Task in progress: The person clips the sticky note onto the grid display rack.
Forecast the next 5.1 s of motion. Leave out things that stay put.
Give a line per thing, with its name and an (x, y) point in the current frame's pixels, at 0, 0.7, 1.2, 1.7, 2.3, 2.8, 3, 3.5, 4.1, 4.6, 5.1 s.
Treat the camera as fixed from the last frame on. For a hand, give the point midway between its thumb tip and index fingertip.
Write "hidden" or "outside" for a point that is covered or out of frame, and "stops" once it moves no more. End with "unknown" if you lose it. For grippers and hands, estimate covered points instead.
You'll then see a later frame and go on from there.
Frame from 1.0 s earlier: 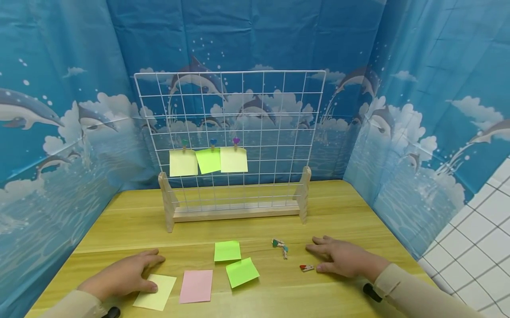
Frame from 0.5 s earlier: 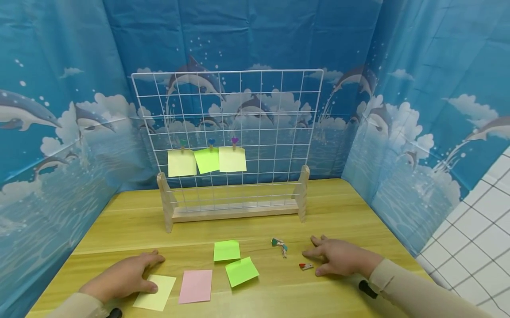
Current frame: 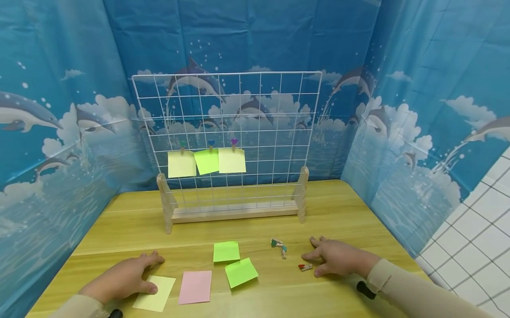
pale yellow sticky note: (155, 293) (155, 293) (155, 293) (155, 293) (155, 293) (155, 293) (155, 293) (157, 291) (155, 292) (154, 287) (156, 279)
left hand: (171, 274) (170, 277) (164, 282) (163, 283) (165, 284) (164, 285) (164, 285) (166, 282) (164, 278) (163, 271) (164, 264)

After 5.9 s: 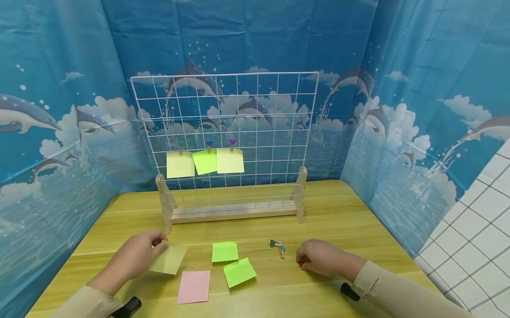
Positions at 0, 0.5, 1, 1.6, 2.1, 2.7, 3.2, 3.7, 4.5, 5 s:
pale yellow sticky note: (168, 260) (190, 242) (209, 223) (228, 200) (241, 188) (250, 175) (255, 165) (254, 160) stops
wooden clip with red heart: (302, 263) (302, 260) (302, 254) (304, 243) (304, 240) (304, 238) (304, 236) (303, 234) (301, 233) (299, 232)
left hand: (176, 246) (192, 233) (211, 215) (228, 193) (241, 180) (250, 167) (256, 156) (255, 149) stops
right hand: (308, 267) (308, 263) (306, 256) (308, 248) (307, 244) (308, 240) (307, 239) (307, 235) stops

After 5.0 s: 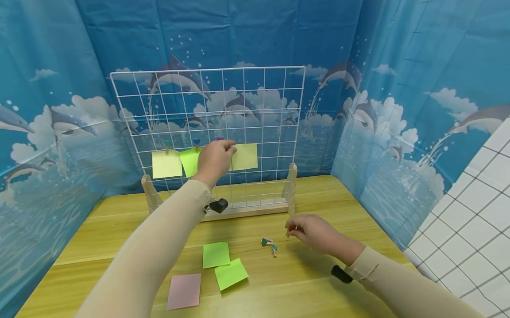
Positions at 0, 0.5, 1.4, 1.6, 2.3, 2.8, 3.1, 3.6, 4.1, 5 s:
wooden clip with red heart: (290, 231) (281, 198) (267, 161) (263, 157) (257, 145) (253, 143) stops
right hand: (295, 232) (287, 202) (274, 159) (273, 156) (265, 144) (262, 142) (261, 141) (260, 141) stops

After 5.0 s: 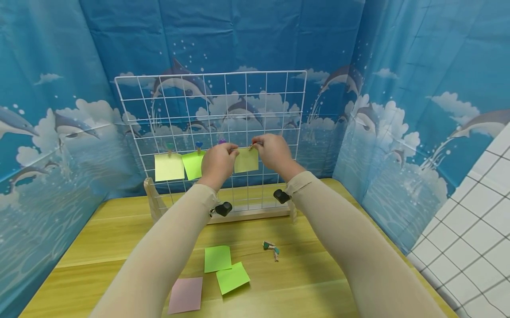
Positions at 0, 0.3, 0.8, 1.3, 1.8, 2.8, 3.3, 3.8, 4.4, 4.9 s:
left hand: (247, 150) (247, 149) (247, 150) (247, 149) (247, 149) (247, 149) (247, 148) (245, 150) (234, 158) (219, 170)
right hand: (259, 142) (259, 141) (259, 141) (259, 142) (257, 141) (255, 141) (256, 140) (259, 140) (268, 147) (275, 158)

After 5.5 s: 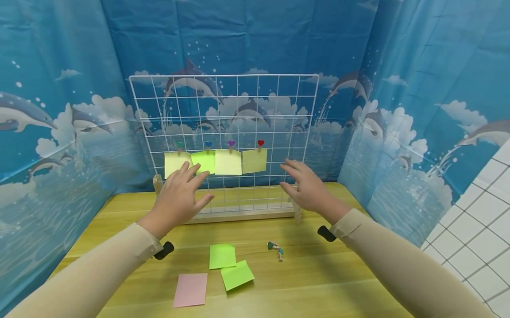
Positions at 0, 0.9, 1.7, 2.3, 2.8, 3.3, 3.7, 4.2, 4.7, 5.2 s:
left hand: (219, 184) (209, 202) (207, 209) (206, 215) (205, 219) (204, 229) (203, 238) (199, 255) (197, 265) (195, 274)
right hand: (288, 175) (290, 195) (291, 203) (290, 208) (288, 213) (285, 221) (284, 229) (282, 238) (283, 247) (283, 251)

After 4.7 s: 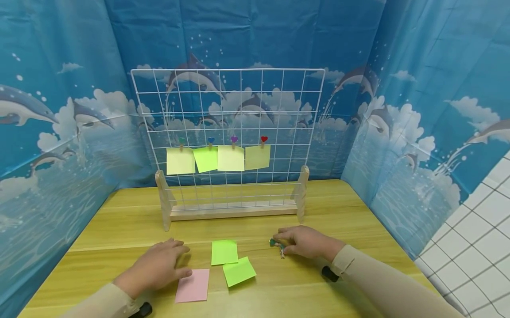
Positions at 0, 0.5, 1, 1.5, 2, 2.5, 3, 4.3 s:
left hand: (199, 261) (197, 270) (196, 272) (195, 275) (195, 275) (198, 278) stops

